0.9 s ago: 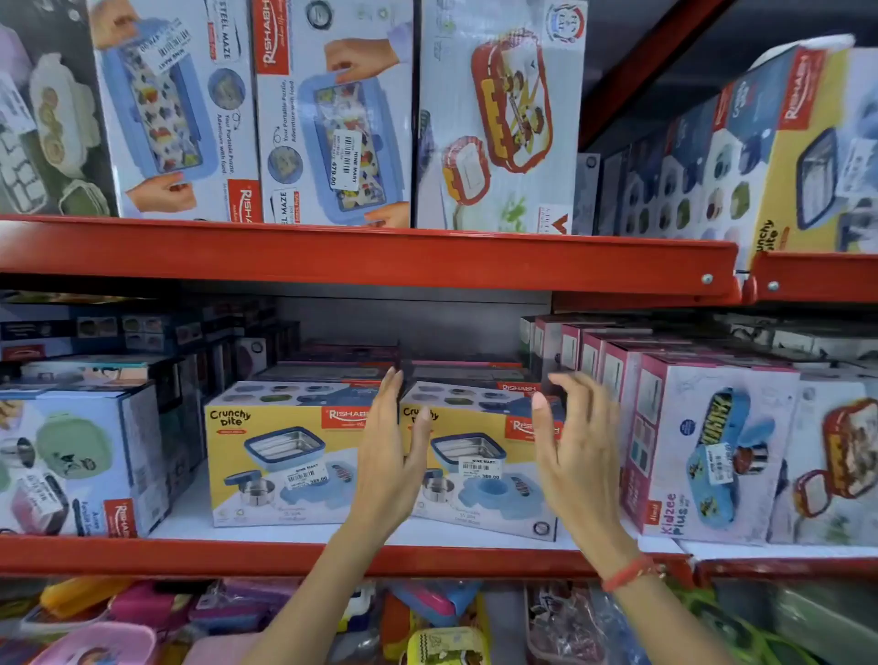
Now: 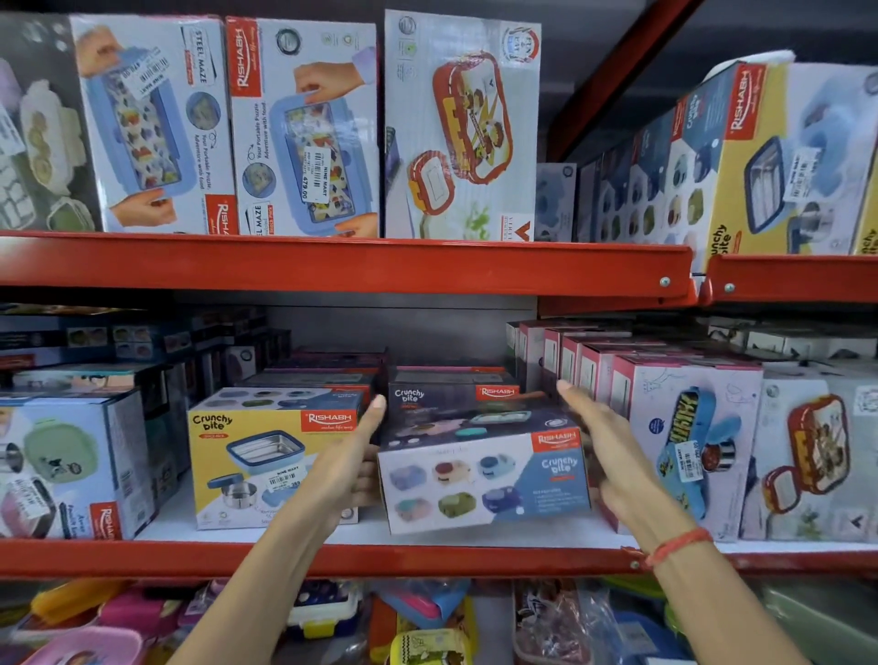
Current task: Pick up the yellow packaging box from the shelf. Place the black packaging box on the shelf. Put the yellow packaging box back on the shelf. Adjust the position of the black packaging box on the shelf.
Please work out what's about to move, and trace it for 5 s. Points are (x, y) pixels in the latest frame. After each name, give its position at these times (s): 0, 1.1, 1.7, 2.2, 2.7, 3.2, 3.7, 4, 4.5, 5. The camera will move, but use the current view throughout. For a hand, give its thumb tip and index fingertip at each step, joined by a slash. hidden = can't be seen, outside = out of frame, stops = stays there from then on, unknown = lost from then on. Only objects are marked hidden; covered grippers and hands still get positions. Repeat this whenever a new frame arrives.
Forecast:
yellow and black Crunchy Bite box: (484, 466) (467, 455) stops
yellow and black Crunchy Bite box: (274, 459) (274, 459) (269, 458) (265, 440) (283, 460) (268, 458) (244, 489) (255, 476) stops
left hand: (390, 403)/(399, 454) (399, 476)/(380, 432) (168, 424)/(174, 431) (165, 400)/(188, 425) (202, 484)/(196, 444) (127, 444)/(175, 437) (87, 493)/(162, 464) (77, 504)/(162, 476) (109, 488)/(140, 451) (393, 487)/(380, 440)
right hand: (554, 390)/(551, 413) (531, 455)/(556, 412) (334, 416)/(357, 424) (341, 365)/(341, 402) (330, 466)/(362, 435) (319, 446)/(360, 437) (298, 496)/(323, 471) (312, 491)/(341, 467) (347, 488)/(361, 461) (503, 474)/(537, 454)

